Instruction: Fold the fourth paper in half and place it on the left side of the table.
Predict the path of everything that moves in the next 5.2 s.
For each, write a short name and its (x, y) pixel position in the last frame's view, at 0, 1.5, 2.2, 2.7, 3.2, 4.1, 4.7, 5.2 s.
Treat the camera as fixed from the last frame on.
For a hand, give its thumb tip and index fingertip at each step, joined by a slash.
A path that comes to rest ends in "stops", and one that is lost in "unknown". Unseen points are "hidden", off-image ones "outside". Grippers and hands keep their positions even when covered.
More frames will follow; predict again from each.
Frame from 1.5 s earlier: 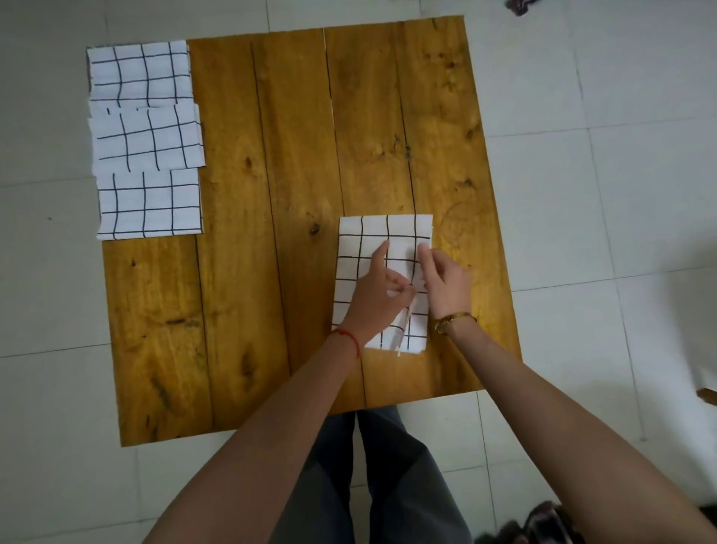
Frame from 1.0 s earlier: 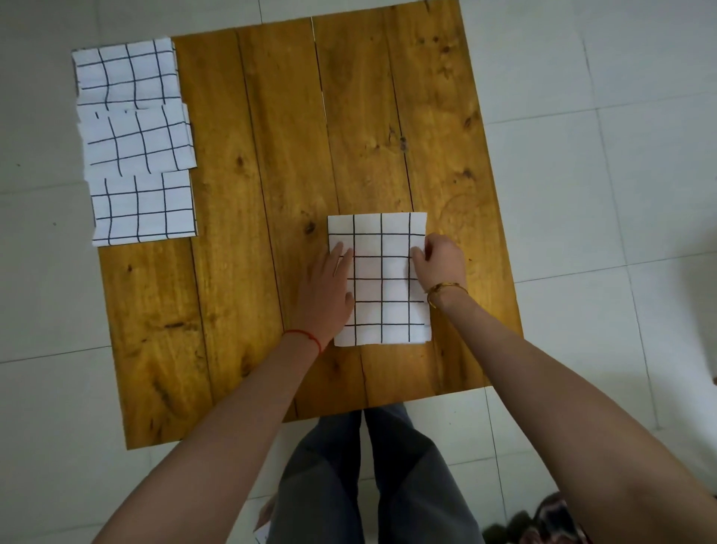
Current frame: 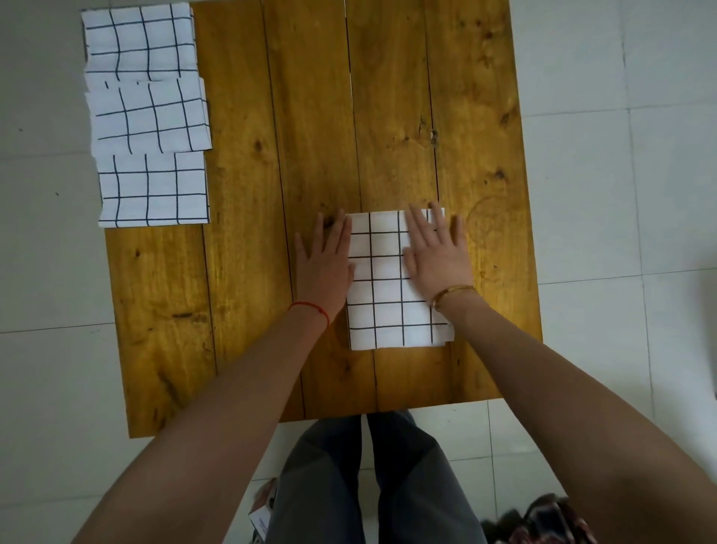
white grid-patterned paper: (397, 278) (396, 280) (398, 278) (394, 287) (394, 308) stops
left hand: (355, 260)/(345, 215) (350, 370)/(355, 334) (351, 307)/(354, 282) (346, 319)/(349, 288) (338, 330)/(343, 298) (343, 328)/(333, 284) (343, 330)/(334, 284) (346, 341)/(337, 299)
right hand: (409, 247)/(413, 212) (388, 258)/(374, 218) (413, 211)/(412, 195) (416, 233)/(410, 231) (423, 337)/(415, 322) (368, 321)/(362, 284) (413, 316)/(417, 280) (380, 368)/(372, 330)

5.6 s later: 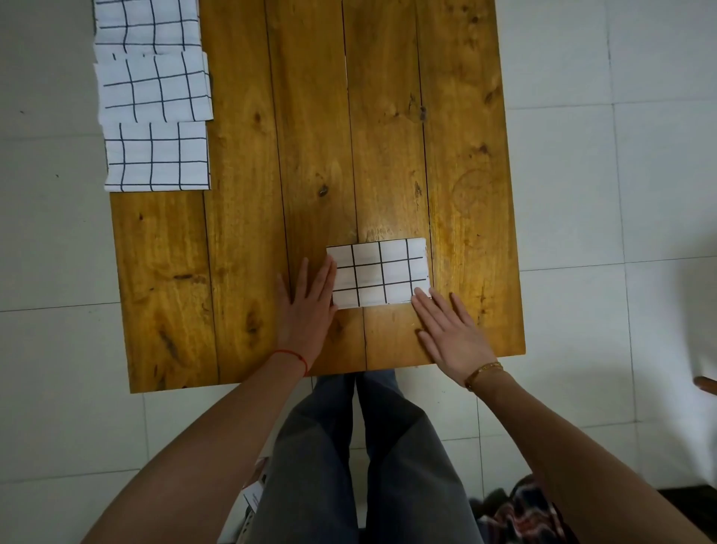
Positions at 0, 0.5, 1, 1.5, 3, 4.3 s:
white grid-patterned paper: (379, 274) (378, 272) (375, 281) (355, 289) outside outside
left hand: (335, 305)/(329, 262) (342, 291)/(324, 291) (335, 293)/(327, 290) (321, 292)/(318, 293) outside outside
right hand: (421, 329)/(418, 296) (410, 242)/(407, 231) (400, 264)/(397, 254) (385, 275)/(388, 279) outside/(1, 442) outside

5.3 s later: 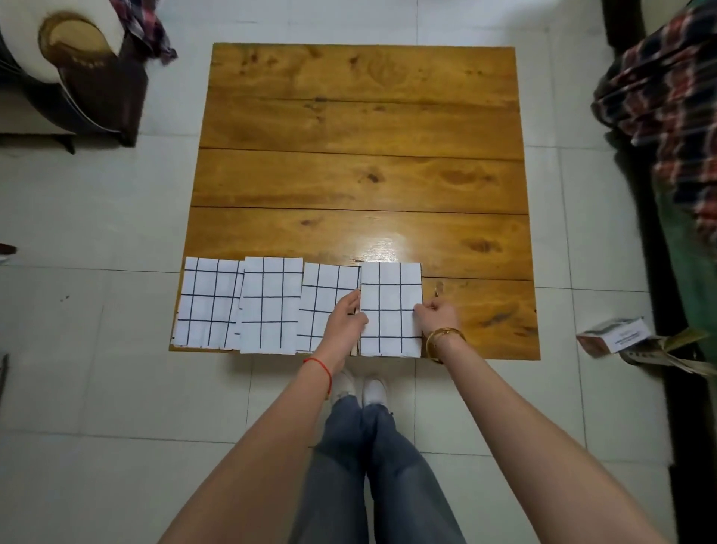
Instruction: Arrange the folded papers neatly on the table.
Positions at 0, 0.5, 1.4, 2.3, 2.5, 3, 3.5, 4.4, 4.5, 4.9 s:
left hand: (362, 321)/(358, 291) (366, 318)/(362, 293) (295, 317)/(289, 299) (281, 317)/(279, 298) (257, 315)/(253, 296) (253, 316)/(251, 297) (203, 303)/(205, 283) (188, 312)/(182, 290) stops
right hand: (421, 311)/(419, 312) (427, 306)/(426, 313) (374, 308)/(371, 301) (354, 297)/(349, 292) (307, 305)/(300, 300) (305, 302)/(303, 295) (281, 296)/(277, 292) (254, 304)/(250, 301) (244, 308)/(243, 305) (263, 300)/(258, 296)

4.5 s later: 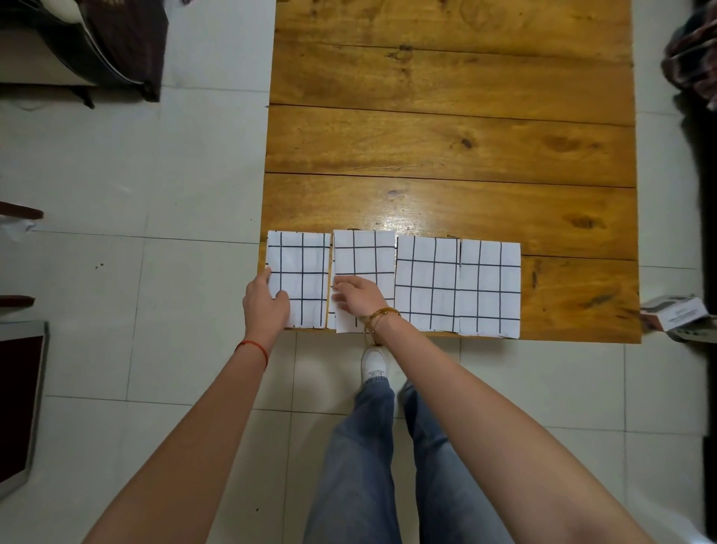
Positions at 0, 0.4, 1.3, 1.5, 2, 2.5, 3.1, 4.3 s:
left hand: (277, 291)/(267, 268) (280, 289)/(274, 264) (386, 289)/(389, 265) (404, 297)/(400, 272) (456, 305)/(458, 283) (463, 308)/(459, 284) (436, 314)/(434, 286) (401, 326)/(413, 286)
right hand: (338, 287)/(331, 283) (360, 279)/(350, 274) (466, 280)/(463, 269) (464, 283)/(462, 272) (523, 284)/(522, 271) (521, 288)/(519, 275) (521, 291)/(520, 279) (486, 247)/(482, 225)

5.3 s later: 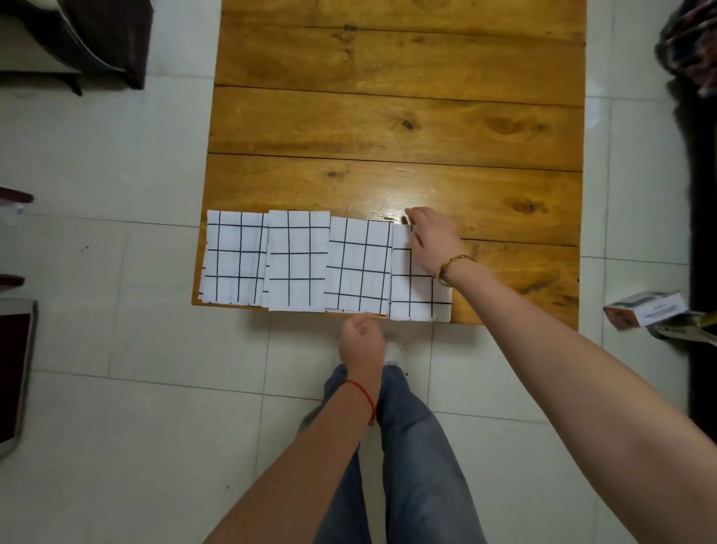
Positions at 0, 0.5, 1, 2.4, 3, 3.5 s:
left hand: (365, 324)/(374, 321) (340, 328)/(338, 325) (298, 321)/(301, 323) (201, 280)/(204, 251) (250, 282)/(254, 249) (261, 288)/(263, 255)
right hand: (416, 228)/(409, 207) (375, 232)/(367, 221) (332, 219)/(325, 202) (260, 268)/(266, 258) (328, 267)/(332, 254) (328, 266)/(315, 264)

